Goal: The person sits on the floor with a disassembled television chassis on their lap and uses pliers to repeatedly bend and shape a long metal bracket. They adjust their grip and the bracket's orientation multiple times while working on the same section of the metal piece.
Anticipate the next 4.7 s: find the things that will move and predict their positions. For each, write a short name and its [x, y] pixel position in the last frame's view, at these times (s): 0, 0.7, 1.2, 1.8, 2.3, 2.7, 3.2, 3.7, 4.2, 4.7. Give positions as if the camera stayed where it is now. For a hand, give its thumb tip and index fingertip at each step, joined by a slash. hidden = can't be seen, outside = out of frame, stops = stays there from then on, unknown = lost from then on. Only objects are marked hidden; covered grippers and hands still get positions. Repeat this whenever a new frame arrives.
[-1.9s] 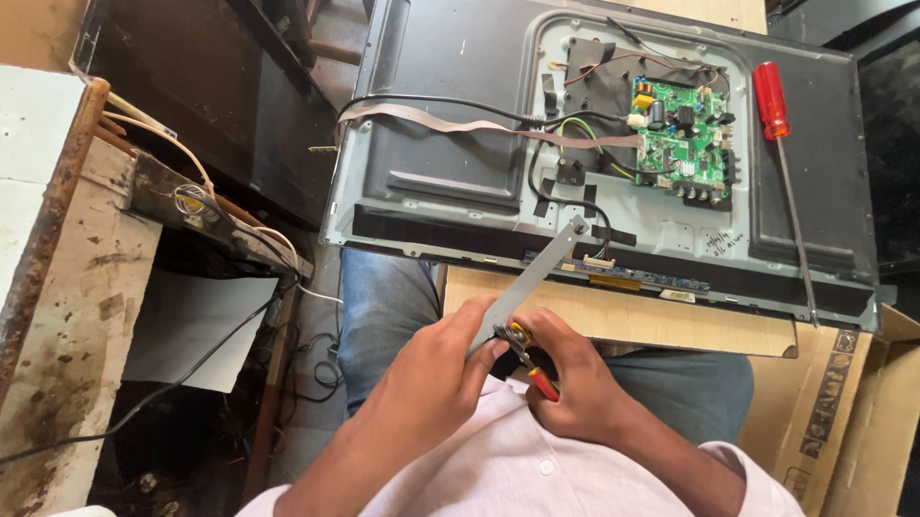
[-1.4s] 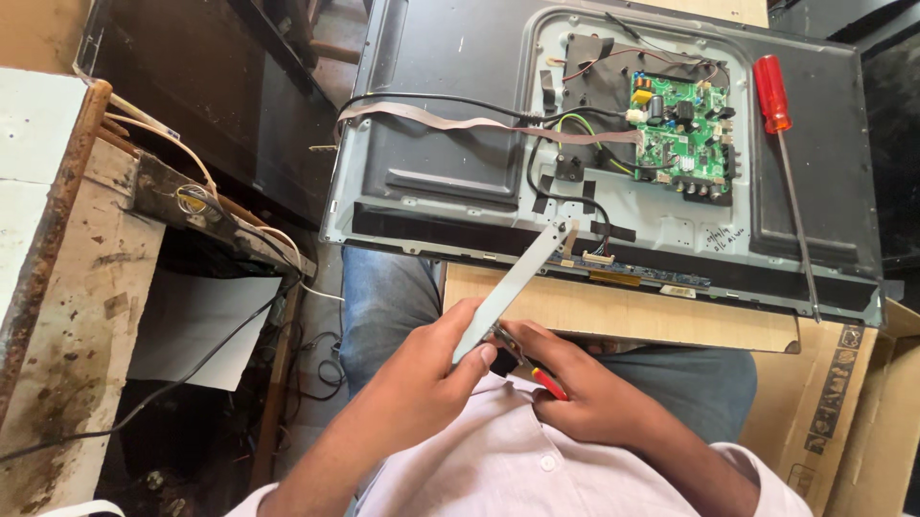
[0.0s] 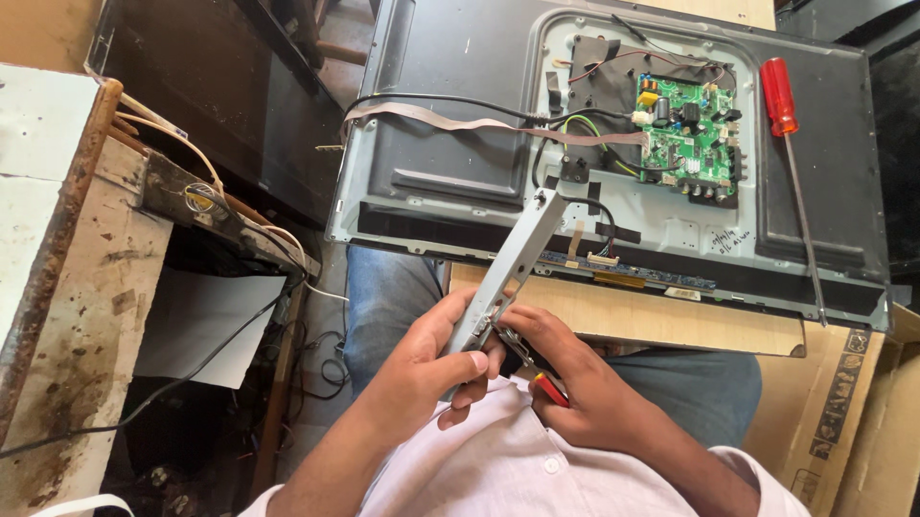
long grey metal bracket: [502, 284] [512, 292] [513, 296] [519, 282] [522, 284] [533, 301] [532, 299] [514, 305] stops
pliers with red and yellow handles: [535, 371] [549, 365] [545, 364] [548, 356] [553, 345] [551, 361] [550, 366] [533, 370] [534, 368] [537, 363]
left hand: [478, 365]/[503, 303] [471, 325]/[499, 319] [477, 322]/[509, 323] [490, 321]/[513, 313] [498, 321]/[520, 318] [504, 330]/[517, 344] [500, 338]/[503, 345] [490, 335]/[510, 334] [495, 340]/[504, 343] [497, 335]/[506, 346]
right hand: [543, 392]/[501, 315] [542, 397]/[509, 318] [531, 392]/[506, 333] [532, 375]/[512, 340] [530, 359]/[514, 341] [527, 375]/[511, 361] [522, 373]/[515, 371] [538, 398]/[519, 329] [545, 404]/[524, 334] [546, 408]/[516, 321]

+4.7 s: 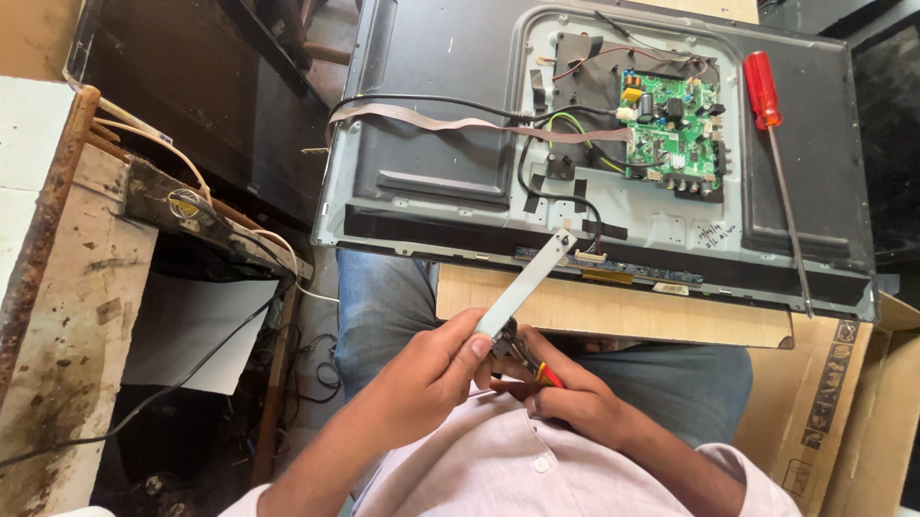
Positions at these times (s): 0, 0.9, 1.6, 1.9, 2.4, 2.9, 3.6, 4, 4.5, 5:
long grey metal bracket: [507, 304] [506, 306] [498, 303] [499, 303] [503, 303] [511, 308] [503, 312] [473, 293] [470, 277] [520, 303]
pliers with red and yellow handles: [530, 362] [523, 370] [520, 365] [521, 363] [522, 364] [529, 372] [523, 368] [518, 382] [566, 349] [581, 367]
left hand: [487, 335]/[497, 346] [483, 344]/[506, 317] [473, 338]/[497, 319] [479, 337]/[502, 320] [479, 334]/[505, 326] [486, 337]/[512, 330] [476, 341]/[504, 336] [478, 347]/[491, 324] [501, 356]/[489, 328] [514, 363]/[517, 302]
right hand: [540, 407]/[509, 320] [537, 404]/[506, 332] [531, 405]/[492, 322] [534, 405]/[489, 323] [524, 393]/[489, 339] [523, 394]/[492, 339] [534, 391]/[494, 333] [553, 423]/[487, 387] [599, 425]/[530, 331] [576, 403]/[548, 334]

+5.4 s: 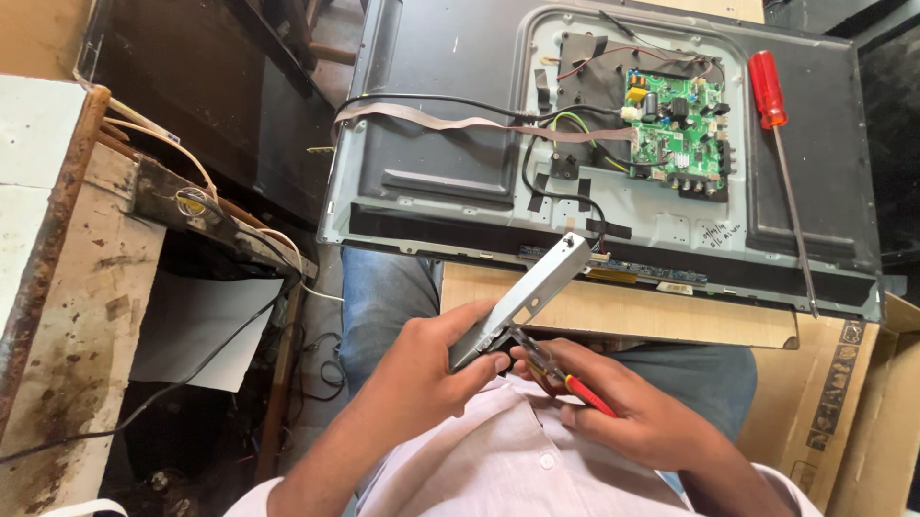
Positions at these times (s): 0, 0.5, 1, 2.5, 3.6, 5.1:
long grey metal bracket: [517, 303] [528, 301] [532, 295] [555, 307] [551, 307] [502, 282]
left hand: [502, 366]/[510, 314] [502, 355]/[502, 295] [510, 354]/[514, 295] [526, 365]/[528, 306] [516, 367]/[522, 296] [498, 354]/[495, 311]
right hand: [566, 416]/[531, 342] [551, 405]/[531, 332] [558, 409]/[519, 333] [534, 396]/[519, 379] [529, 389]/[514, 369] [561, 395]/[544, 336]

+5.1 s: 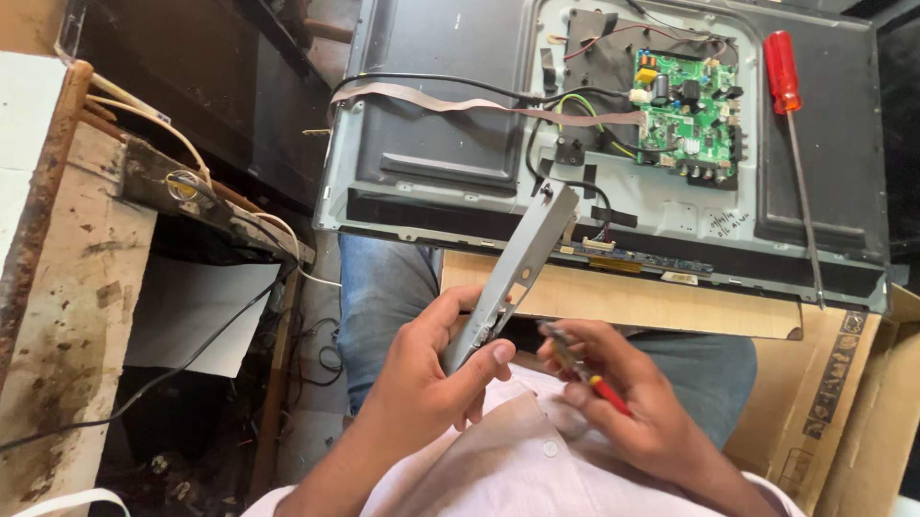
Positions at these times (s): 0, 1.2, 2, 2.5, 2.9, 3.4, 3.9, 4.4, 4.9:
long grey metal bracket: [510, 276] [532, 284] [538, 277] [539, 291] [538, 308] [529, 295] [526, 263] [527, 266] [535, 276]
pliers with red and yellow handles: [584, 373] [579, 368] [573, 359] [574, 354] [560, 373] [557, 368] [560, 359] [564, 362] [568, 368]
left hand: [506, 350]/[503, 305] [526, 348]/[519, 307] [537, 349]/[521, 309] [529, 358]/[517, 311] [518, 377]/[505, 328] [511, 353]/[500, 316] [528, 337]/[511, 288] [537, 342]/[514, 289] [535, 341]/[515, 297]
right hand: [568, 391]/[552, 331] [562, 390]/[539, 342] [550, 373]/[530, 341] [564, 369]/[534, 338] [532, 391]/[515, 371] [536, 393]/[524, 369] [540, 386]/[520, 353] [542, 387]/[523, 348] [540, 390]/[525, 341]

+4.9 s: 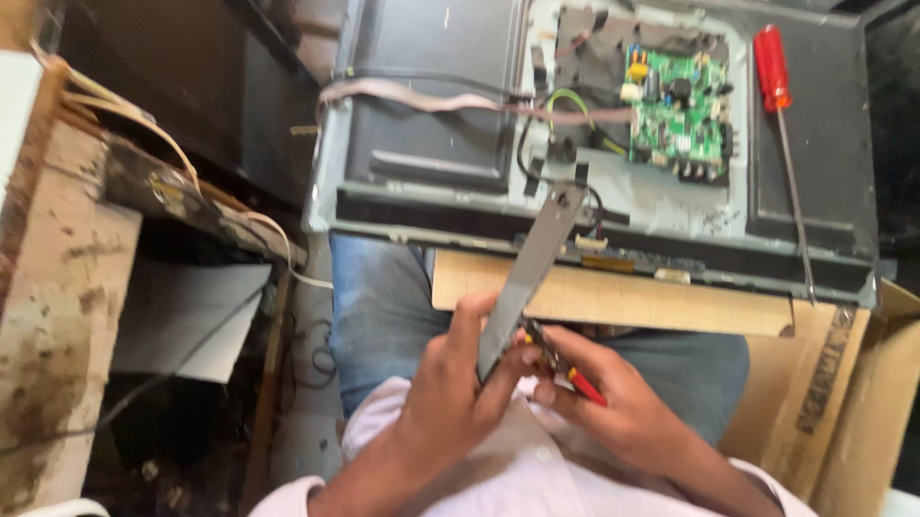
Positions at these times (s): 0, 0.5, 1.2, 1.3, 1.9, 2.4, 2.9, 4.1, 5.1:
long grey metal bracket: [528, 276] [526, 279] [522, 277] [521, 276] [550, 295] [535, 288] [535, 295] [537, 294] [413, 280]
pliers with red and yellow handles: [562, 368] [566, 366] [560, 369] [560, 366] [577, 363] [559, 369] [559, 372] [557, 370] [451, 336]
left hand: [528, 342]/[507, 298] [534, 350]/[513, 309] [530, 352]/[510, 307] [528, 351]/[508, 306] [520, 362]/[517, 310] [500, 357]/[501, 302] [512, 365]/[520, 315] [484, 355]/[504, 310] [422, 328]/[409, 305]
right hand: [534, 390]/[519, 341] [540, 385]/[524, 367] [536, 390]/[519, 383] [535, 388]/[518, 378] [561, 371]/[537, 339] [529, 390]/[518, 373] [548, 397]/[515, 363] [553, 398]/[523, 360] [463, 375]/[428, 319]

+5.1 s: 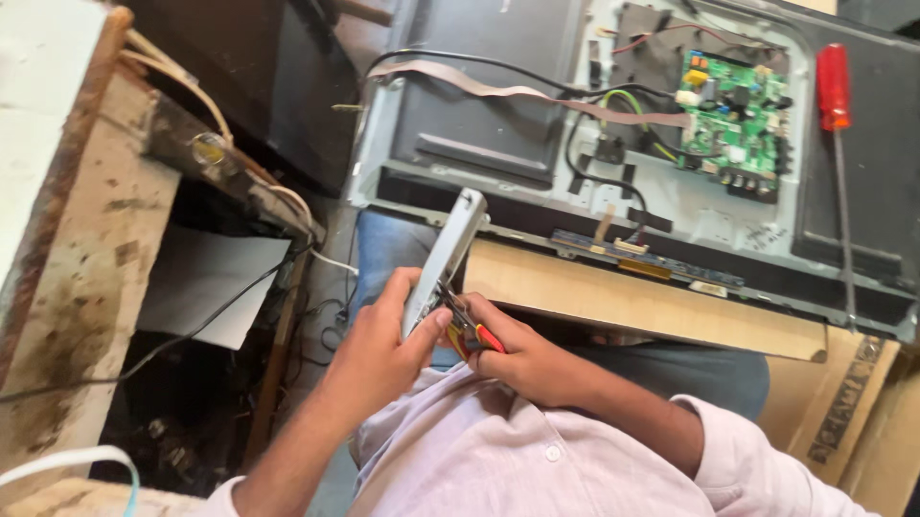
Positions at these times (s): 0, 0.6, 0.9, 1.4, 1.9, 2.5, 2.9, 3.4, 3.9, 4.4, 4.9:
long grey metal bracket: [441, 266] [450, 258] [448, 252] [466, 249] [470, 251] [464, 244] [468, 244] [472, 260] [493, 267] [499, 259] [511, 282]
pliers with red and yellow handles: [470, 326] [503, 332] [499, 339] [514, 341] [513, 338] [515, 327] [523, 326] [523, 330] [527, 352] [536, 332] [533, 355]
left hand: [447, 314]/[434, 291] [451, 324]/[447, 295] [459, 323]/[444, 288] [477, 328]/[453, 289] [475, 326]/[455, 285] [477, 316]/[450, 275] [477, 319]/[455, 278] [472, 325]/[459, 292] [467, 342]/[466, 290] [496, 333]/[476, 292] [503, 347]/[473, 316]
right hand: [481, 365]/[448, 307] [505, 357]/[470, 318] [512, 370]/[468, 335] [524, 369]/[476, 334] [496, 352]/[471, 309] [499, 354]/[471, 315] [504, 351]/[483, 296] [511, 357]/[497, 339] [501, 370]/[495, 358] [507, 353]/[514, 295] [509, 360]/[494, 332]

